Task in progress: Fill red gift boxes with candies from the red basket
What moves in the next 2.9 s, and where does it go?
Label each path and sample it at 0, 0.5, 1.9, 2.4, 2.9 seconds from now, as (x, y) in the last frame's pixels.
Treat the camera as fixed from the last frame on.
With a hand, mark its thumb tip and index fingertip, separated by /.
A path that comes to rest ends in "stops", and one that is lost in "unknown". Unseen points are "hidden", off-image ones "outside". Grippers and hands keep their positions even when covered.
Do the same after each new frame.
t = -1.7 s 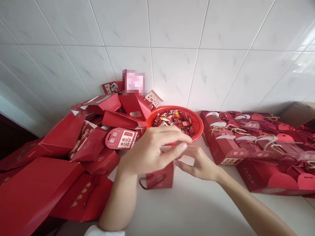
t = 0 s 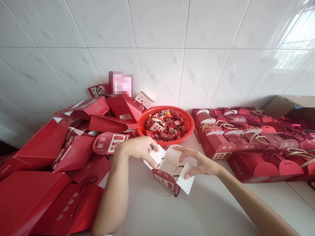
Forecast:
left hand: (157, 169)/(158, 153) (158, 160)/(155, 149) (160, 140)/(166, 134) (169, 127)/(166, 128) (168, 124)/(163, 125)
right hand: (185, 180)/(181, 166) (182, 177)/(179, 164) (173, 136)/(169, 132) (170, 122)/(172, 124) (172, 114)/(175, 118)

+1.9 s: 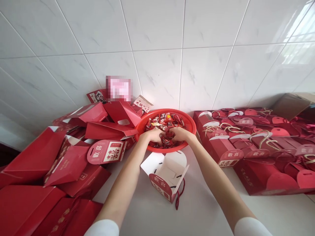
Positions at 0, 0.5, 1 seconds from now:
left hand: (160, 146)/(166, 140) (168, 133)/(166, 134) (167, 129)/(162, 130)
right hand: (173, 141)/(169, 137) (169, 127)/(172, 129) (171, 119)/(174, 122)

